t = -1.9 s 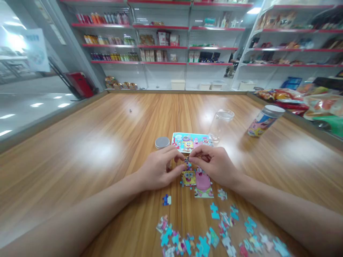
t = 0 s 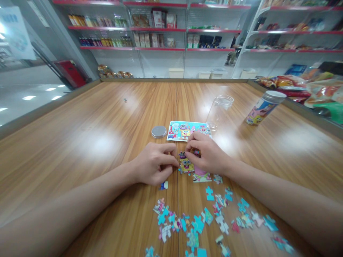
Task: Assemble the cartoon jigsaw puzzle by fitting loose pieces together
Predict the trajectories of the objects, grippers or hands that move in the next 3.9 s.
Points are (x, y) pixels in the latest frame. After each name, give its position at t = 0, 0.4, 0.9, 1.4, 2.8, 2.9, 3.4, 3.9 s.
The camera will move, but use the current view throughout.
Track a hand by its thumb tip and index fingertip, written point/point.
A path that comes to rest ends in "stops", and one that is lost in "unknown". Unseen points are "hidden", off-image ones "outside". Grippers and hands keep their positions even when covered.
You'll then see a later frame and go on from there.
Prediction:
left hand: (170, 165)/(180, 169) (170, 165)/(182, 168) (171, 165)/(183, 167) (170, 164)/(182, 167) (171, 156)/(183, 155) stops
right hand: (188, 153)/(189, 155) (190, 151)/(191, 153) (187, 154)/(182, 154) (185, 154)/(182, 154) (201, 155)/(186, 158) (200, 155)/(185, 156) (198, 154)/(186, 157) (197, 151)/(188, 154)

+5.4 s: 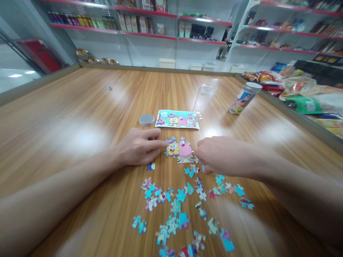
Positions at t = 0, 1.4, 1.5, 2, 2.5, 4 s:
turquoise puzzle piece: (204, 168) hidden hidden (171, 137) stops
left hand: (159, 146)/(169, 146) (163, 152)/(173, 154) (163, 152)/(173, 154) (161, 152)/(173, 154) (161, 150)/(174, 150) (160, 148)/(172, 149)
right hand: (207, 168)/(207, 163) (171, 135)/(170, 136) (170, 135)/(170, 137) (181, 138)/(173, 141) (197, 123)/(186, 128) (188, 140)/(183, 146)

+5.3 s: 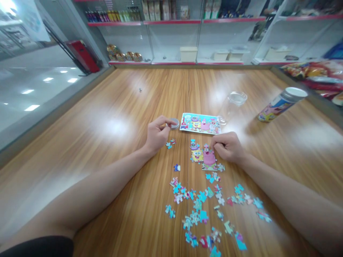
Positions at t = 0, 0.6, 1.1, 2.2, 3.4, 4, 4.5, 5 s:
turquoise and pink puzzle piece: (192, 194) (192, 194) (192, 194) (193, 186) (204, 156) stops
left hand: (168, 127)/(176, 124) (179, 140)/(187, 141) (186, 150)/(197, 149) (185, 156)/(198, 157) (186, 162)/(200, 164) stops
right hand: (217, 144)/(215, 151) (205, 179)/(202, 181) (192, 202)/(194, 198) (200, 189)/(199, 188) (210, 163)/(205, 156) (208, 162)/(207, 158) (210, 160)/(204, 157) (213, 163)/(203, 156)

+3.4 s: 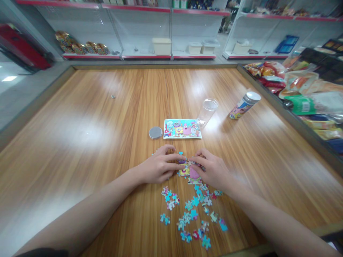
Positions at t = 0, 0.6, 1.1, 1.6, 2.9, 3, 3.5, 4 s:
right hand: (194, 166)/(190, 160) (192, 166)/(191, 161) (194, 164)/(189, 161) (197, 166)/(188, 161) (222, 144)/(218, 141) (221, 143)/(218, 141) (205, 157)/(205, 159) (199, 170)/(201, 174)

